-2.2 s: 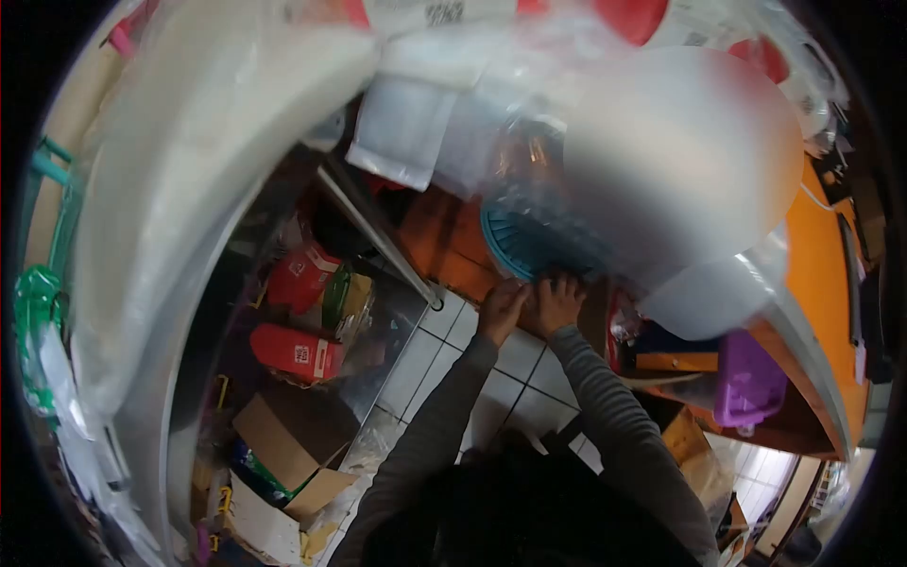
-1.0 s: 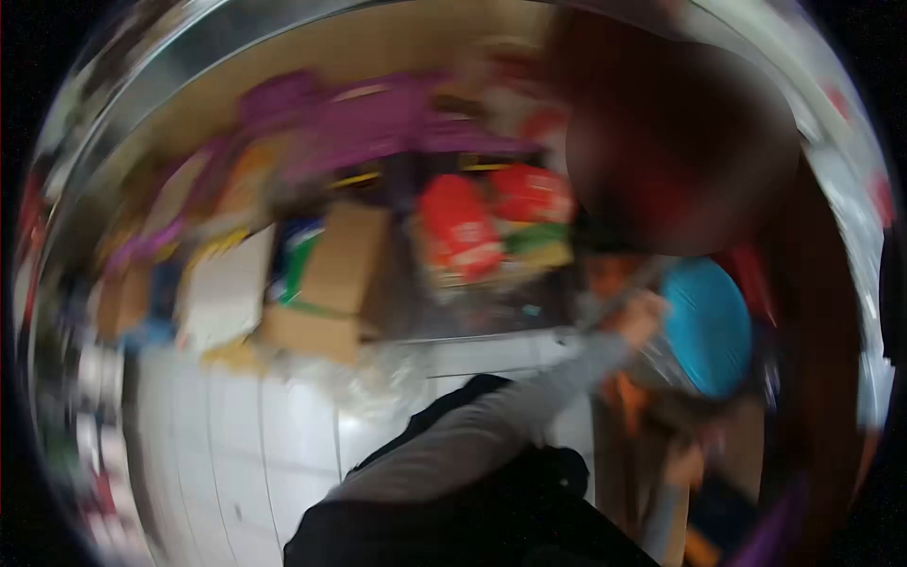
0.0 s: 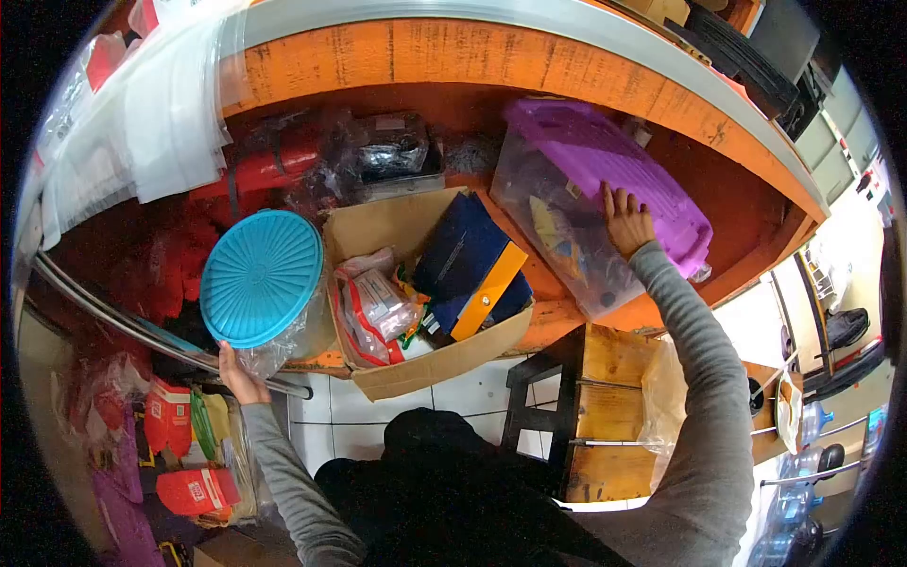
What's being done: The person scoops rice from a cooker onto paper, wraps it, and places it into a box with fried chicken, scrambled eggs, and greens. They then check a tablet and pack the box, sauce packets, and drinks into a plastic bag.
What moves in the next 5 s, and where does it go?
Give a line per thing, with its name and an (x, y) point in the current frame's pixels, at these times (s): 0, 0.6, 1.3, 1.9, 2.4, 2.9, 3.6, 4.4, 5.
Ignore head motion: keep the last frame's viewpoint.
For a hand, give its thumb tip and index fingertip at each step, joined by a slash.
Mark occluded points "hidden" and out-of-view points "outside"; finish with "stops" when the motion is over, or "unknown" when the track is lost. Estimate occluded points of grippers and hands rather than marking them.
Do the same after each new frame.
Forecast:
translucent plastic-lined tub of greens: (276, 312) (276, 306) (272, 307) (281, 313) (260, 387) (219, 405) hidden hidden hidden
round blue ribbed lid: (261, 278) (253, 276) (253, 277) (261, 276) (239, 346) (210, 359) hidden hidden hidden
clear storage bin with purple lid: (598, 198) (587, 201) (633, 202) (590, 193) (556, 206) (556, 206) hidden hidden hidden
left hand: (223, 341)/(228, 331) (217, 338)/(217, 341) (216, 342)/(223, 334) (225, 337)/(229, 332) (241, 400)/(241, 410) (222, 451)/(217, 465) unknown
right hand: (613, 215)/(608, 181) (455, 148)/(467, 140) (498, 187)/(503, 180) (507, 194)/(517, 157) (265, 408)/(259, 385) (250, 450)/(251, 435) unknown

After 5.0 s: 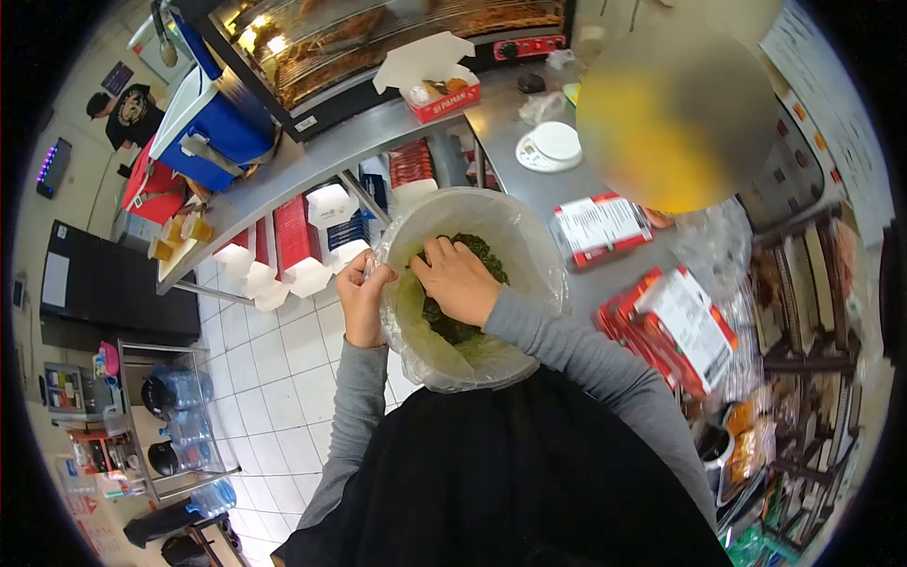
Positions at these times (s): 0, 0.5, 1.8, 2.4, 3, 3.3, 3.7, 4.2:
translucent plastic-lined tub of greens: (472, 289) (353, 72) (343, 80) (331, 106) (325, 129) (321, 134) (261, 170) (228, 187)
black long-handled spoon: hidden (390, 68) (368, 120) (399, 71) (424, 83) (395, 64) hidden hidden
red and white takeaway meal box: (439, 91) (439, 91) (439, 91) (439, 91) (439, 91) (439, 91) (439, 91) (458, 109)
left hand: (388, 267)/(386, 272) (314, 104)/(313, 104) (307, 103)/(305, 104) (287, 128)/(285, 130) (273, 148)/(272, 150) (268, 155)/(267, 157) (209, 195)/(214, 193) (186, 212)/(191, 220)
right hand: (431, 285)/(419, 260) (389, 73)/(390, 67) (366, 121)/(372, 125) (429, 42)/(422, 53) (440, 95)/(430, 86) (420, 51)/(413, 60) (370, 66)/(378, 45) (480, 89)/(488, 94)

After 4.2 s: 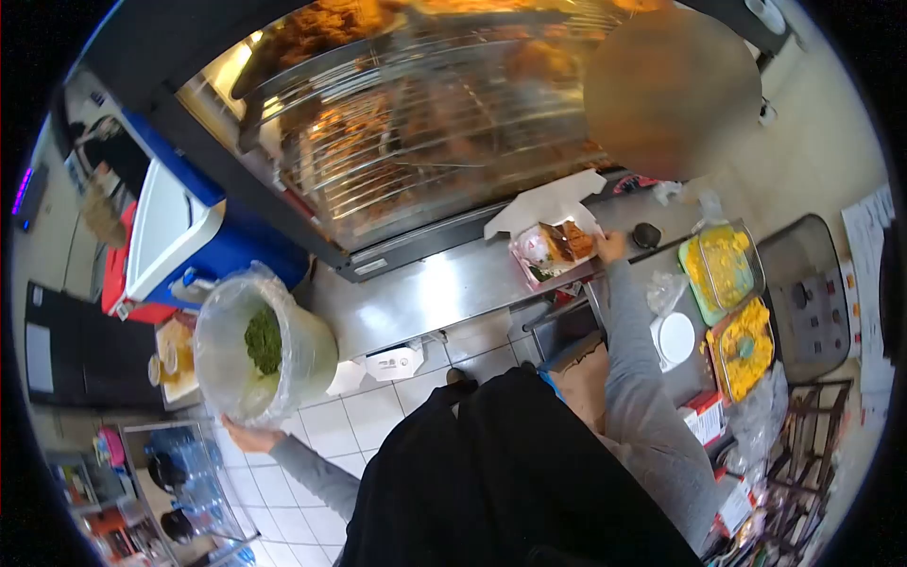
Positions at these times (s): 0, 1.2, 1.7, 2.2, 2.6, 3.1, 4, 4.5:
red and white takeaway meal box: (556, 244) (737, 448) (740, 437) (745, 435) (713, 435) (716, 441) (718, 457) (719, 462)
left hand: (222, 414)/(227, 412) (716, 375)/(718, 348) (758, 371)/(759, 367) (757, 385)/(766, 390) (707, 406)/(715, 396) (687, 438)/(732, 418) (695, 462)/(735, 443) outside/(705, 565)
right hand: (592, 231)/(596, 236) (747, 478)/(760, 476) (762, 449)/(759, 436) (756, 452)/(769, 437) (702, 472)/(728, 466) (691, 467)/(732, 450) (719, 566)/outside outside

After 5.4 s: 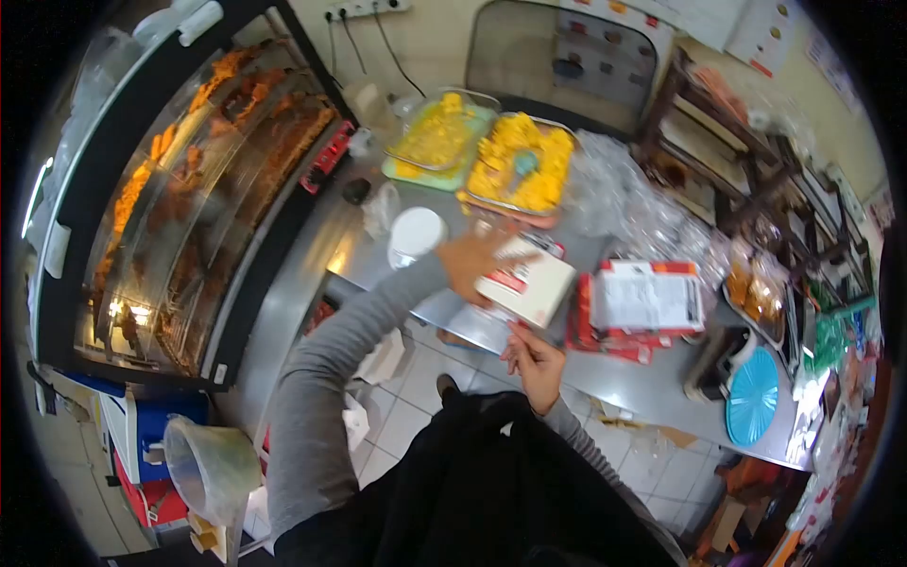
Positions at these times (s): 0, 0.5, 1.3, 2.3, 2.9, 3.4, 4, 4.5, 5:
red and white takeaway meal box: (526, 282) (515, 275) (408, 229) (408, 229) (408, 229) (408, 229) (408, 228) (410, 225) (403, 229)
white printed order receipt: (57, 251) (57, 251) (54, 253) (654, 396) (657, 428) (458, 323) (404, 224) (412, 216) (400, 219)
left hand: (485, 310)/(536, 255) (482, 308)/(506, 244) (67, 235)/(60, 274) (671, 391)/(709, 380) (689, 387)/(717, 379) (452, 307)/(467, 272) (402, 243)/(416, 215) (410, 252)/(421, 211) (712, 400)/(728, 375)
right hand: (517, 342)/(514, 324) (510, 317)/(509, 286) (426, 346)/(413, 337) (732, 397)/(729, 395) (704, 418)/(701, 421) (500, 309)/(554, 238) (442, 216)/(458, 221) (461, 237)/(470, 237) (735, 382)/(729, 383)

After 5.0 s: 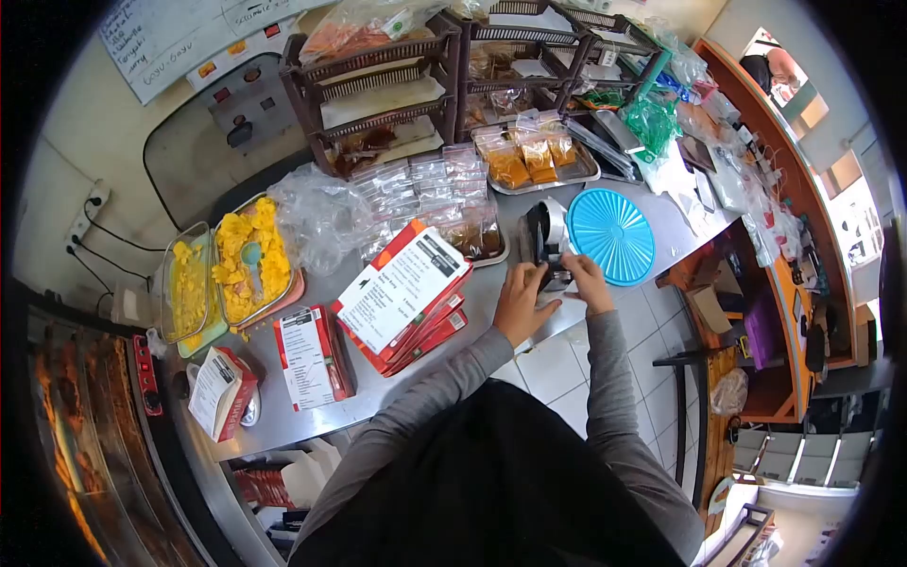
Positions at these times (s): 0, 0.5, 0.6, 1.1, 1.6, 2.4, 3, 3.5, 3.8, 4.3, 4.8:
red and white takeaway meal box: (222, 393) (222, 393) (222, 393) (215, 398) (178, 455) (131, 489) (155, 455) (230, 421) (336, 468) hidden hidden
white printed order receipt: (211, 391) (211, 391) (211, 391) (207, 400) (168, 445) (108, 475) (138, 439) (227, 414) (337, 466) hidden hidden
left hand: (552, 299)/(547, 267) (542, 328)/(542, 304) (492, 407)/(501, 387) (201, 427)/(196, 414) (169, 460)/(165, 457) (166, 497)/(128, 484) (209, 469)/(166, 441) (253, 434)/(225, 413) (494, 409)/(509, 405) (640, 299)/(649, 290) (718, 172)/(720, 158)
right hand: (569, 255)/(566, 259) (582, 312)/(587, 317) (559, 316)/(564, 317) (224, 433)/(178, 421) (195, 475)/(141, 423) (162, 483)/(169, 478) (186, 442)/(170, 405) (353, 471)/(344, 460) (533, 473)/(519, 462) (679, 354)/(664, 352) (764, 251)/(758, 250)

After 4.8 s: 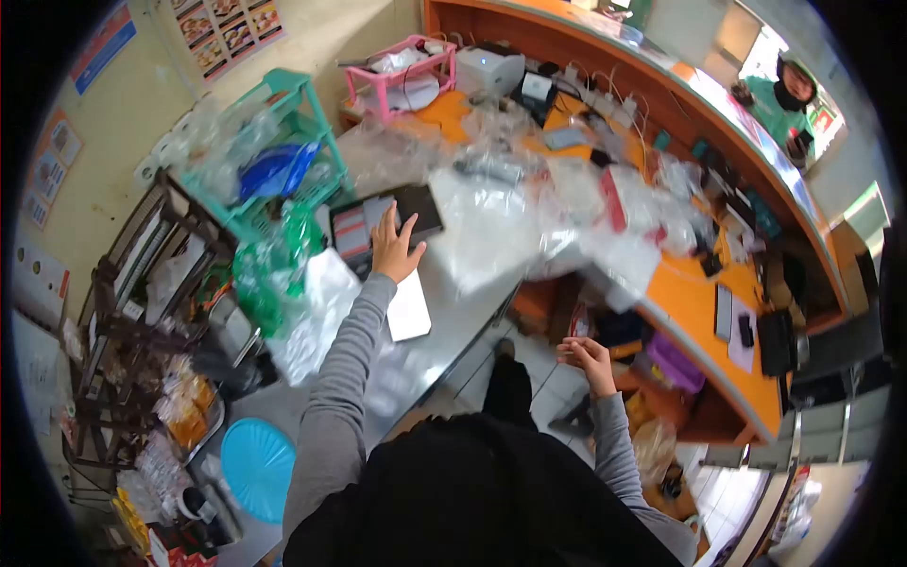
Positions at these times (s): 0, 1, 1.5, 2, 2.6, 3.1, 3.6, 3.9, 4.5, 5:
left hand: (420, 246)/(415, 217) (419, 218)/(406, 211) (413, 262)/(371, 253) (399, 275)/(378, 262) (309, 226)/(302, 218) (309, 228)/(306, 226) (311, 238)/(319, 232) (312, 240)/(321, 233) (312, 242)/(323, 234) (307, 238)/(313, 227)
right hand: (574, 341)/(564, 339) (514, 122)/(509, 125) (516, 124)/(512, 123) (506, 162)/(497, 160) (510, 201)/(501, 198) (511, 197)/(501, 193) (510, 198)/(500, 196) (509, 199)/(499, 197) (509, 203)/(499, 199) (494, 202)/(483, 198)

